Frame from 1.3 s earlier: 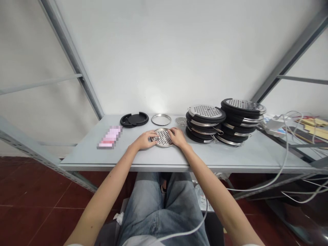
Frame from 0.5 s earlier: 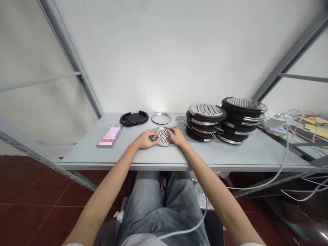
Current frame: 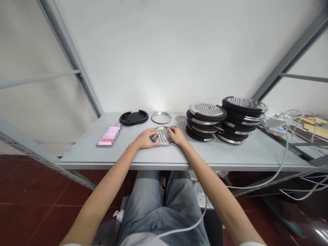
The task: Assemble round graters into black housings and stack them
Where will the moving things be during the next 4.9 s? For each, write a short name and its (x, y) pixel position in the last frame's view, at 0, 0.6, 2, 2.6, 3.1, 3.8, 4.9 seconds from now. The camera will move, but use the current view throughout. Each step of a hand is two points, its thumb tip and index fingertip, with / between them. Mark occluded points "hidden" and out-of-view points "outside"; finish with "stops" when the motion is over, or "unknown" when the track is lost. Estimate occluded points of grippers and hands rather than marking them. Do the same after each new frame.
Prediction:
left hand: (161, 146)/(160, 137) (160, 149)/(160, 137) (160, 148)/(158, 125) (160, 149)/(158, 126) (160, 149)/(159, 128) (159, 143)/(158, 126) (160, 144)/(157, 126)
right hand: (168, 129)/(167, 130) (170, 127)/(167, 131) (168, 128)/(166, 133) (167, 129)/(167, 133) (168, 128)/(167, 134) (174, 125)/(170, 127) (169, 130)/(167, 130)

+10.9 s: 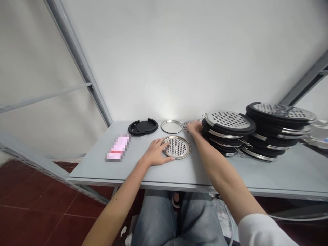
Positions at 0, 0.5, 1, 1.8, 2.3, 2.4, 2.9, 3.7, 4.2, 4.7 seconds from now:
perforated steel grater base: (176, 148) (177, 148) (177, 148) (180, 156) stops
perforated steel grater lid: hidden (198, 119) (180, 121) (173, 130) (177, 137) (175, 136) (175, 143) stops

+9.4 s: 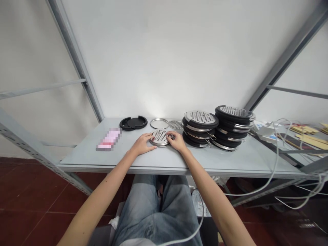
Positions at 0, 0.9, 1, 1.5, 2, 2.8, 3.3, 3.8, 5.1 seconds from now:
left hand: (156, 148)/(155, 137) (157, 148)/(154, 135) (156, 147)/(154, 135) (156, 146)/(154, 134) (156, 147)/(153, 136) (155, 141)/(154, 134) (153, 138)/(152, 131) (152, 138)/(154, 132) (155, 141)/(157, 132)

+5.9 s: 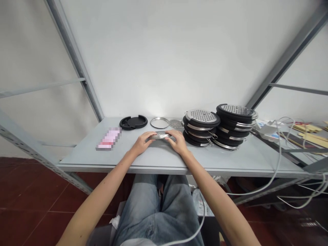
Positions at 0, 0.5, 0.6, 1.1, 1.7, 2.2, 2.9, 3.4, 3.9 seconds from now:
flat black round pad: (136, 122) (136, 122) (136, 122) (136, 122) (136, 122) (136, 122) (136, 122) (138, 121) (147, 121)
left hand: (155, 140)/(157, 134) (156, 140)/(157, 134) (156, 140)/(157, 134) (158, 142)/(157, 136) (157, 144)/(157, 137) (158, 145)/(159, 137) (149, 127)/(149, 126) (147, 127)/(146, 125) (138, 129)/(141, 130)
right hand: (165, 138)/(164, 133) (162, 140)/(163, 135) (162, 140)/(163, 133) (160, 146)/(160, 142) (163, 145)/(161, 142) (163, 140)/(163, 133) (166, 138)/(166, 133) stops

